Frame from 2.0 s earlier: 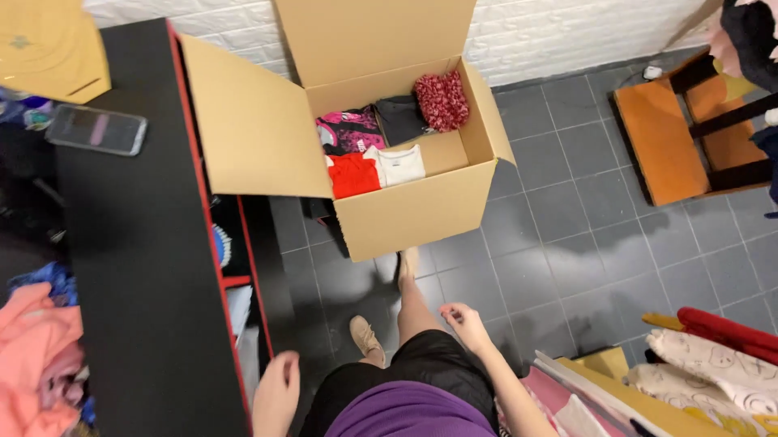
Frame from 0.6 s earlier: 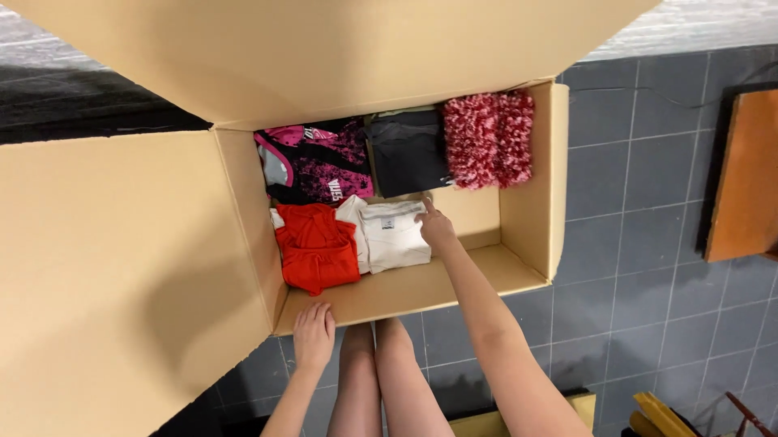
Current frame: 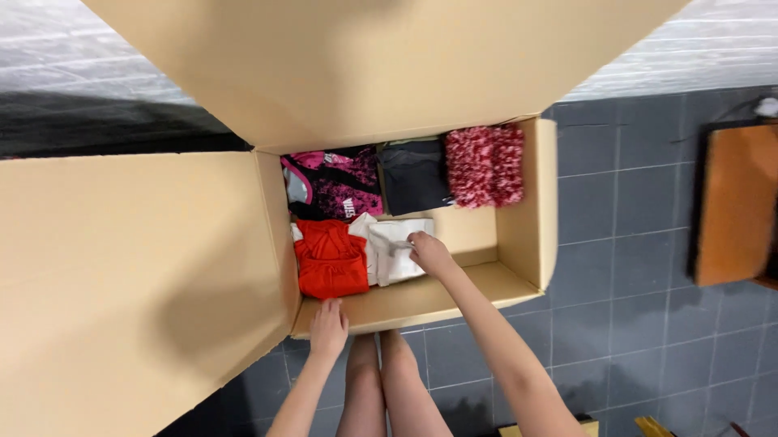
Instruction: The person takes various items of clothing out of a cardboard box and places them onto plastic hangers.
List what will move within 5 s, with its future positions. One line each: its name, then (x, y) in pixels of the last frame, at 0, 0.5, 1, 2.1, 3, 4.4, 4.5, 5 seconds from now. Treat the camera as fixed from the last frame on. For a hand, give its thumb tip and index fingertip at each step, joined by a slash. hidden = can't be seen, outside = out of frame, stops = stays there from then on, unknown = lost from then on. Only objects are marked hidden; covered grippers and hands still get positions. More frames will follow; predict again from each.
white short-sleeved top: (401, 249) (366, 221) outside hidden outside outside outside outside
left hand: (341, 313)/(340, 300) (377, 272)/(381, 248) outside unknown
right hand: (413, 252)/(409, 239) (423, 320)/(413, 311) outside unknown

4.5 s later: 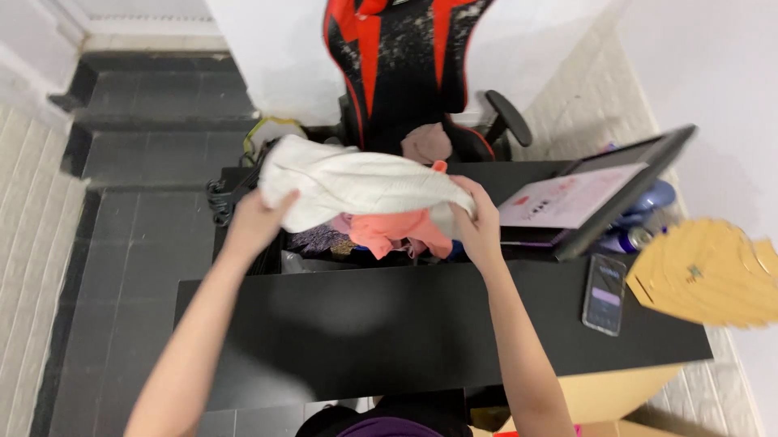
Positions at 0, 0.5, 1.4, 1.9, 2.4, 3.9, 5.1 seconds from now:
white short-sleeved top: (359, 186) (377, 200) (391, 205) stops
bunch of black plastic hangers: (247, 212) (247, 212) (264, 209) (251, 199) (255, 195) (505, 346) (539, 326)
left hand: (300, 197)/(286, 195) (263, 328)/(273, 320) (248, 224)/(238, 242) (246, 207)/(237, 230) (246, 216)/(251, 222) (492, 425)/(499, 401) (544, 373)/(516, 329)
right hand: (445, 203)/(447, 179) (404, 225)/(406, 204) (244, 215)/(286, 221) (229, 205)/(275, 218) (248, 214)/(271, 207) (517, 412)/(529, 377) (534, 361)/(550, 338)

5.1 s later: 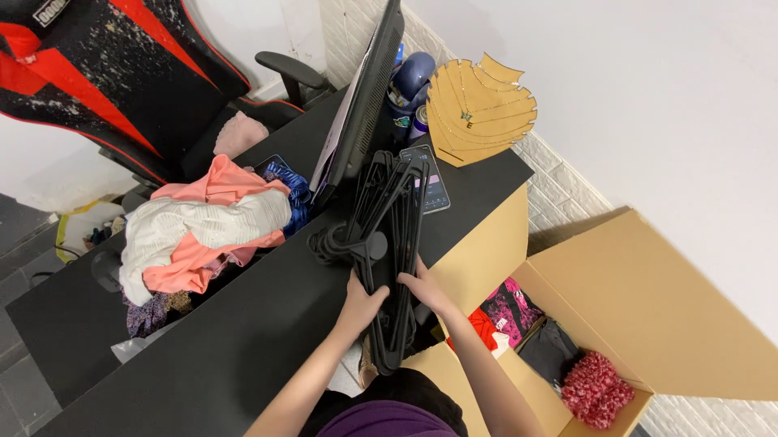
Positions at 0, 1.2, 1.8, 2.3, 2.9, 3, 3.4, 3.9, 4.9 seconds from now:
white short-sleeved top: (201, 231) (201, 231) (166, 240) (147, 334) (261, 429) (245, 428) outside outside outside
left hand: (391, 284)/(361, 261) (292, 352)/(293, 339) outside/(191, 431) (134, 420)/(145, 364) (165, 377)/(209, 361) (184, 396)/(207, 367) outside outside outside
right hand: (396, 275)/(406, 245) (331, 259)/(324, 250) (209, 220)/(217, 218) (148, 309)/(153, 295) outside outside outside outside outside

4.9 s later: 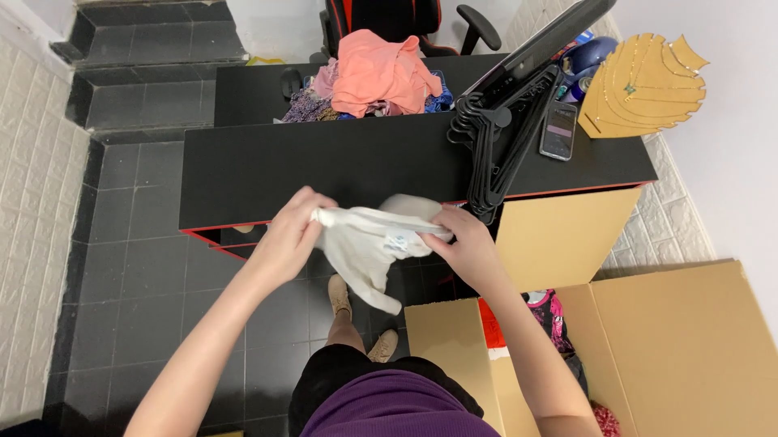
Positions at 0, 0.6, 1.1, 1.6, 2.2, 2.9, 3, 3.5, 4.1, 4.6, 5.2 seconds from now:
white short-sleeved top: (377, 245) (379, 238) (370, 208) (384, 191) (324, 167) (284, 219) (278, 227) (297, 238) (294, 255) (322, 233) (329, 223)
black plastic hanger: hidden hidden (508, 123) (531, 114) (473, 215) (441, 206) (428, 210) (342, 227) (342, 222) (271, 218) (343, 203)
left hand: (320, 217)/(337, 214) (326, 230)/(330, 244) (355, 211)/(359, 228) (355, 196)/(363, 203) (320, 168)/(314, 185) (294, 199)/(300, 202) (302, 208)/(318, 209) (355, 235)/(356, 229) (329, 216)/(337, 216) (260, 215)/(273, 209) (275, 217)/(283, 211)
right hand: (421, 234)/(432, 225) (465, 216)/(472, 220) (480, 167)/(490, 163) (506, 175)/(512, 170) (577, 230)/(569, 221) (538, 211)/(526, 209) (521, 218)/(502, 215) (447, 226)/(440, 225) (363, 231)/(378, 211) (422, 196)/(420, 187) (382, 197)/(385, 192)

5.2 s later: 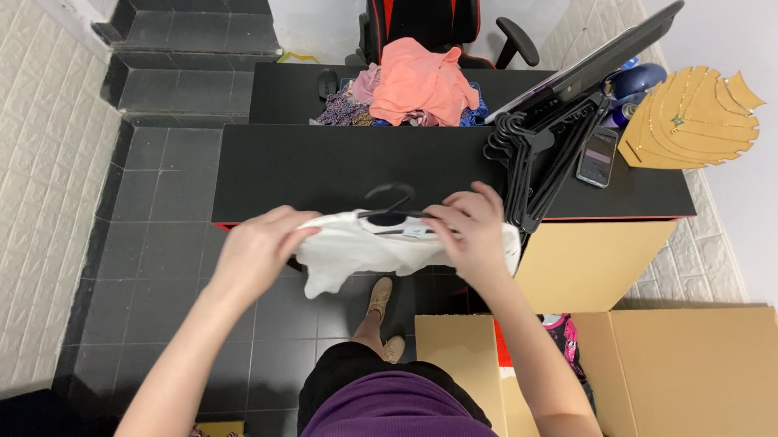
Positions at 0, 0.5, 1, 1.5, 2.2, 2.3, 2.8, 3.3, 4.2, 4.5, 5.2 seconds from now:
white short-sleeved top: (383, 249) (383, 251) (308, 204) (319, 174) (311, 173) stops
black plastic hanger: (387, 222) (391, 222) (315, 159) (320, 115) (323, 123) stops
coral pink top: (422, 84) (422, 84) (422, 84) (422, 84) (416, 78) (414, 72) (418, 53) (424, 122) (435, 233) (432, 261) (400, 255)
left hand: (317, 230)/(324, 223) (277, 250)/(280, 238) (211, 184)/(213, 180) (243, 126)/(237, 124) (300, 157)/(305, 155) (321, 146)/(326, 139) (403, 74)/(415, 51) (416, 62)/(419, 89) (369, 162)/(389, 160) (371, 243)/(370, 229) (386, 227)/(396, 241)
right hand: (424, 217)/(427, 213) (429, 216)/(428, 209) (410, 167)/(402, 163) (386, 125)/(392, 124) (410, 95)/(422, 102) (410, 89)/(414, 98) (414, 88)/(443, 67) (461, 162)/(462, 150) (529, 276)/(523, 260) (529, 291)/(518, 269) (517, 203)/(530, 199)

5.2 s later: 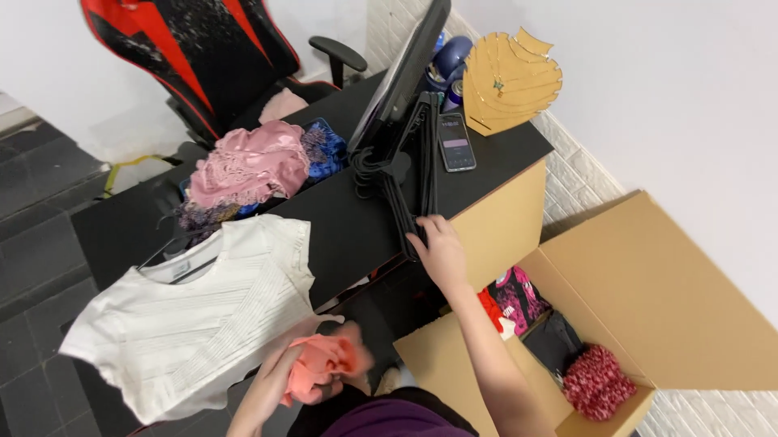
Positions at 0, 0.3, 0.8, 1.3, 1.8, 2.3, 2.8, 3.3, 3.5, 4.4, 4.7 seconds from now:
coral pink top: (326, 364) (302, 331) (311, 318) (286, 329) (280, 381) (238, 416) (234, 390) (300, 381) (308, 381) (312, 385) (304, 387)
black plastic hanger: hidden (406, 166) (411, 161) (470, 196) (426, 312) (365, 330) (336, 338) (333, 341) (349, 353) (298, 358) (316, 344)
left hand: (297, 344)/(316, 345) (285, 314)/(304, 319) (286, 302)/(299, 301) (271, 303)/(292, 306) (276, 351)/(303, 348) (328, 368)/(343, 342) (322, 340)/(316, 312) (311, 357)/(306, 341) (311, 375)/(306, 357) (279, 382)/(287, 371) (262, 394)/(260, 373)
right hand: (408, 235)/(418, 223) (404, 213)/(411, 208) (416, 208)/(418, 203) (535, 252)/(530, 240) (514, 309)/(501, 303) (445, 324)/(432, 323) (425, 323)/(412, 321) (359, 341)/(370, 328) (351, 336)/(347, 323) (400, 303)/(406, 292) (402, 310)/(397, 304)

